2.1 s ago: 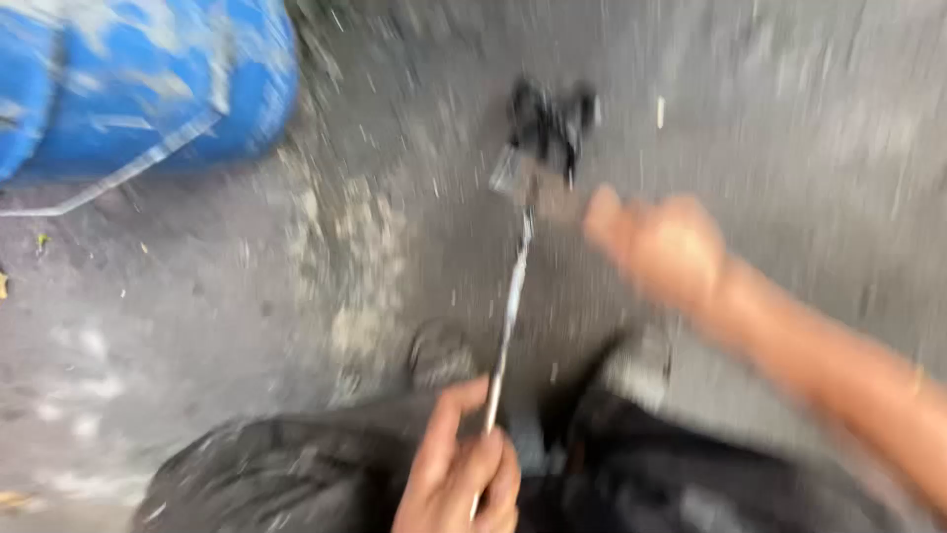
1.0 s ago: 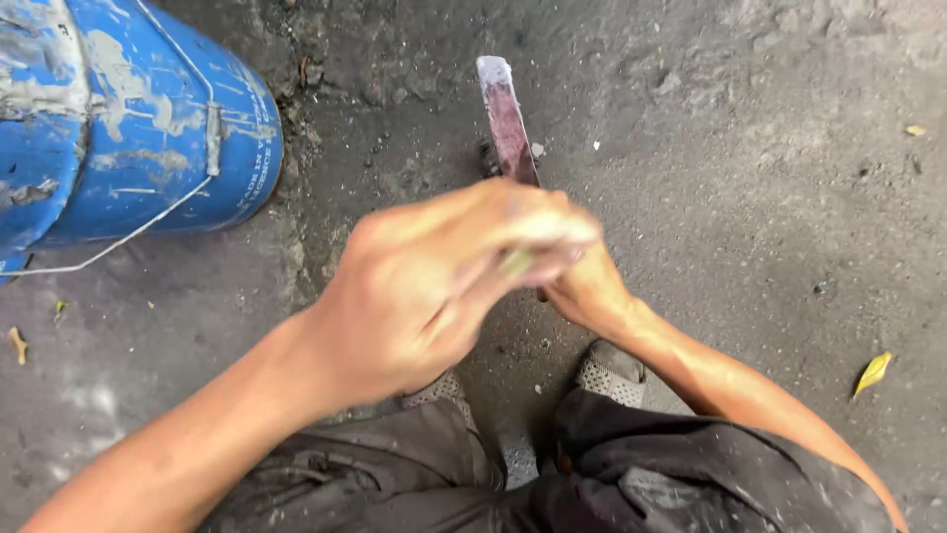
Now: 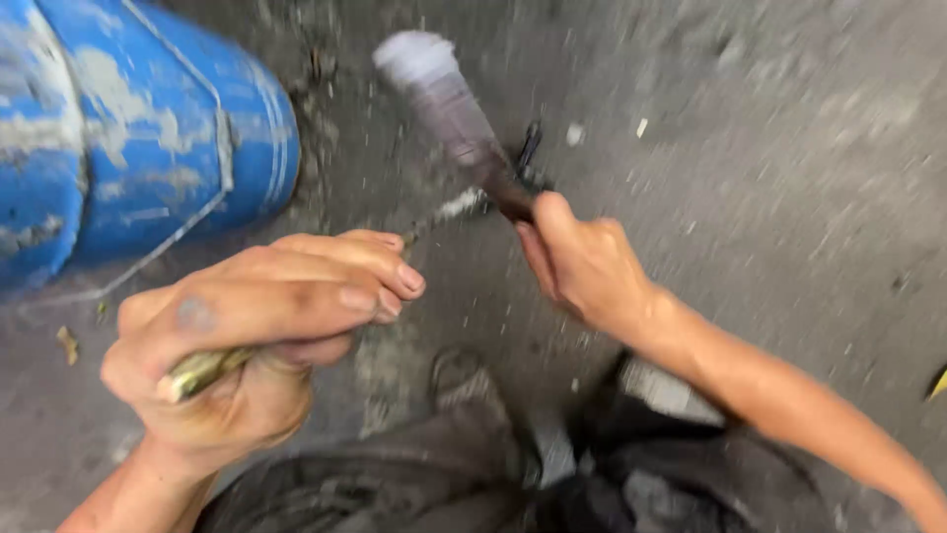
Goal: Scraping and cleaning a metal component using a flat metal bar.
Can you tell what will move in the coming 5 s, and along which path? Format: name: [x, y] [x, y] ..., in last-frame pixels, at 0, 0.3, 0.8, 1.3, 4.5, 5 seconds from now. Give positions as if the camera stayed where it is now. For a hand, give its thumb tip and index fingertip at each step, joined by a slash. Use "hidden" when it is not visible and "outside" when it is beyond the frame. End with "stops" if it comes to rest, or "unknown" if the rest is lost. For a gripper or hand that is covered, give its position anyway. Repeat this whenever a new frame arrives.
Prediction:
metal mixing paddle with long shaft and black pronged head: [441, 215] [437, 222] [447, 228] [448, 234] hidden hidden
flat rusty metal bar with pale tip: [462, 133] [450, 160] [476, 153] [471, 161] [428, 336] [440, 318]
left hand: [331, 287]/[339, 290] [340, 320]/[341, 322] [351, 373]/[340, 356] [378, 441]/[381, 411] unknown
right hand: [520, 232]/[546, 229] [531, 233]/[536, 225] [540, 211]/[557, 233] [535, 210]/[553, 203] [503, 246]/[491, 236] [516, 310]/[500, 302]

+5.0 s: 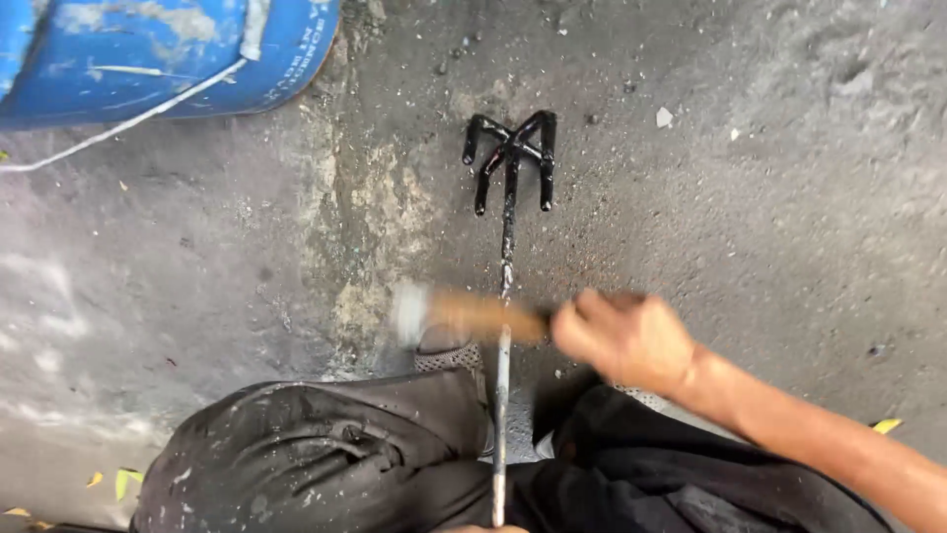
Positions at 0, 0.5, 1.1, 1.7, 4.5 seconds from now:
metal mixing paddle with long shaft and black pronged head: hidden [619, 292] outside hidden hidden
flat rusty metal bar with pale tip: [488, 317] [554, 198] [564, 122] [589, 179] [587, 156]
right hand: [580, 334]/[573, 324] [593, 262]/[615, 267] [586, 256]/[604, 242] [614, 250]/[635, 248] [650, 203]/[679, 160]

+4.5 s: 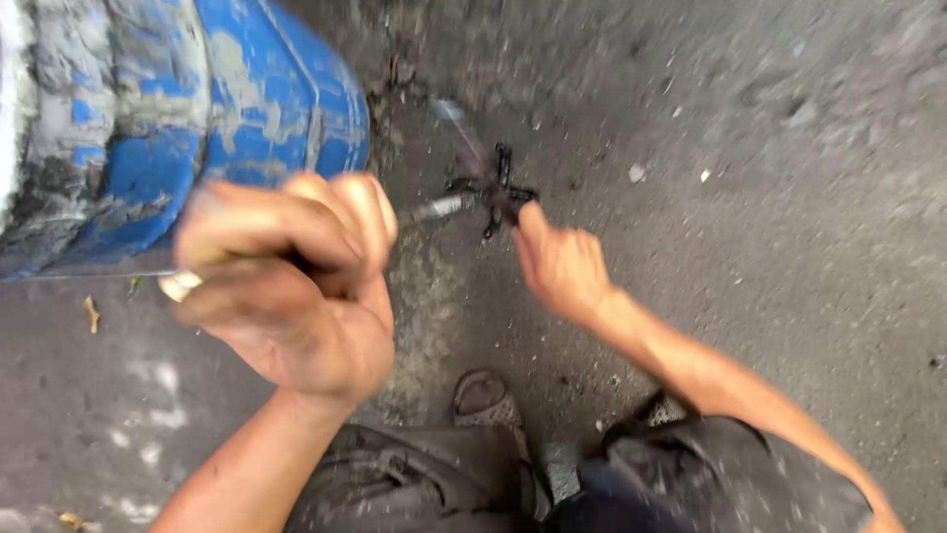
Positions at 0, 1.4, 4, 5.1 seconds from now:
metal mixing paddle with long shaft and black pronged head: [438, 209] [474, 151] [274, 91] [272, 228]
flat rusty metal bar with pale tip: [482, 166] [477, 129] hidden hidden
left hand: [192, 264]/[333, 251] [125, 248]/[290, 211] [337, 226]/[382, 208] [355, 217]/[416, 218]
right hand: [538, 193]/[548, 159] [530, 197]/[538, 193] [537, 199]/[552, 195] [552, 196]/[558, 169]

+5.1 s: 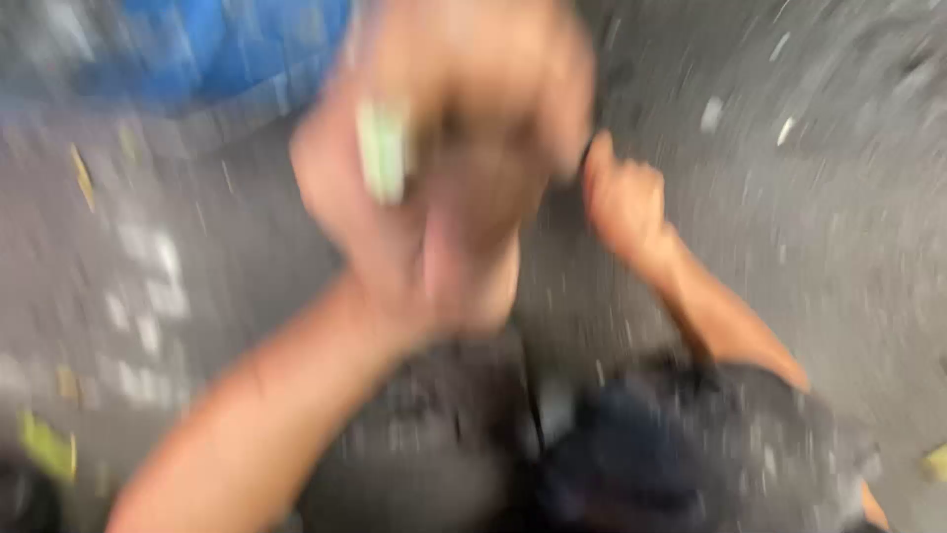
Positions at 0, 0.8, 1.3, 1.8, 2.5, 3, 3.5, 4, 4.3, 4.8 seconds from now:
metal mixing paddle with long shaft and black pronged head: [385, 148] [451, 107] [361, 220] [482, 250] [517, 290] [517, 290] [525, 260] [519, 284] [528, 257] [521, 297]
flat rusty metal bar with pale tip: hidden [608, 147] [651, 175] [665, 194] [533, 278] [520, 282] [514, 284] [511, 243] [509, 275] [508, 275]
left hand: [556, 143]/[554, 163] [298, 169]/[253, 215] [37, 302]/[60, 299] [479, 286]/[486, 292] [480, 286]/[478, 301] [474, 269]/[482, 282] [528, 292]/[519, 293] [520, 239]/[516, 256] [518, 275]/[511, 286] [526, 316]/[529, 312]
right hand: [592, 170]/[604, 142] [619, 213]/[630, 205] [653, 206]/[643, 218] [651, 228]/[648, 226] [581, 305]/[573, 265] [552, 308]/[560, 270] [547, 316]/[569, 292] [542, 269]/[566, 263] [541, 301]/[565, 286] [537, 296]/[563, 278]

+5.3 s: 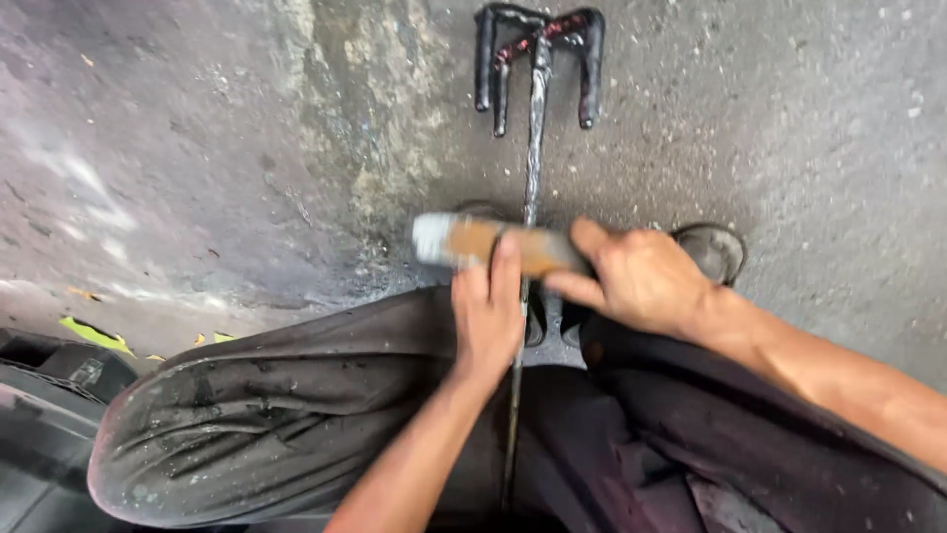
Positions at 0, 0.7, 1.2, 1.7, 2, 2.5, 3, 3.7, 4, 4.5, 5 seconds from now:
metal mixing paddle with long shaft and black pronged head: [525, 281] [520, 264] [527, 277] [526, 274] [535, 295] [547, 290] [552, 262] [553, 242] [552, 255] [551, 248] [542, 227]
flat rusty metal bar with pale tip: [506, 249] [499, 281] [514, 226] [517, 182] [526, 189] [542, 137] [545, 117] [538, 105] [546, 86] [542, 167] [524, 249]
left hand: [513, 267]/[506, 245] [498, 285]/[502, 267] [519, 235]/[508, 216] [525, 168]/[527, 180] [538, 191]/[528, 194] [570, 160]/[547, 178] [566, 133]/[542, 148] [553, 125]/[535, 142] [554, 106]/[548, 138] [538, 170]/[526, 193] [533, 262]/[525, 286]
right hand: [553, 282]/[589, 249] [548, 315]/[571, 284] [555, 276]/[560, 257] [559, 223]/[593, 190] [562, 233]/[590, 212] [566, 200]/[566, 182] [569, 182]/[577, 164] [567, 170]/[583, 152] [564, 152]/[596, 132] [575, 217]/[603, 202] [560, 287]/[577, 257]

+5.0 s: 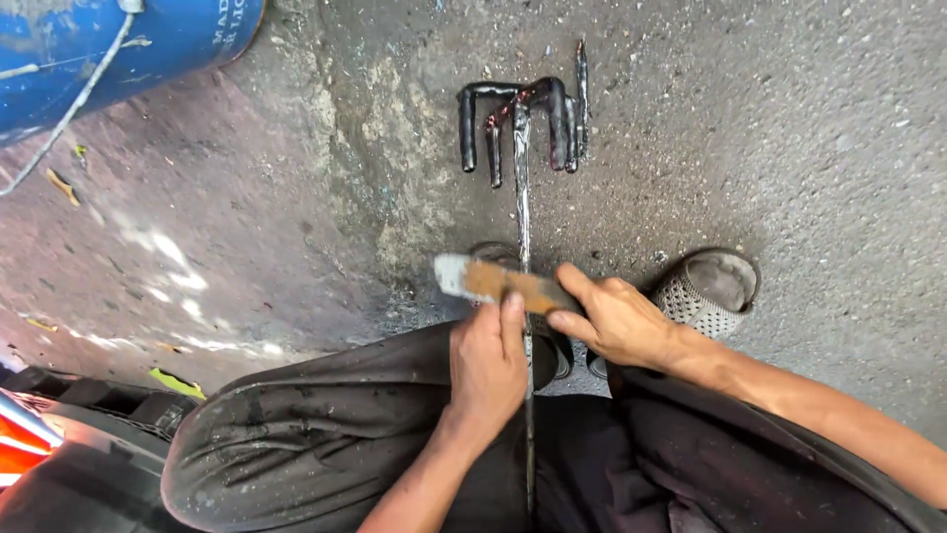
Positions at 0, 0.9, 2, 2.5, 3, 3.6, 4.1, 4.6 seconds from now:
metal mixing paddle with long shaft and black pronged head: [525, 266] [469, 263] [464, 282] [456, 279] [461, 289] [491, 286] [488, 285] [478, 294]
flat rusty metal bar with pale tip: [515, 287] [476, 285] [469, 315] [460, 304] [462, 314] [463, 256] [476, 329] [443, 221]
left hand: [516, 300]/[515, 322] [473, 290]/[482, 307] [443, 322]/[462, 305] [431, 299]/[459, 289] [431, 302]/[446, 289] [442, 250]/[466, 260] [457, 320]/[481, 335] [424, 208]/[448, 211]
right hand: [554, 320]/[571, 290] [519, 307]/[545, 272] [513, 331]/[533, 281] [508, 325]/[538, 284] [505, 337]/[534, 287] [476, 287]/[534, 251] [484, 358]/[535, 308] [485, 247]/[527, 206]

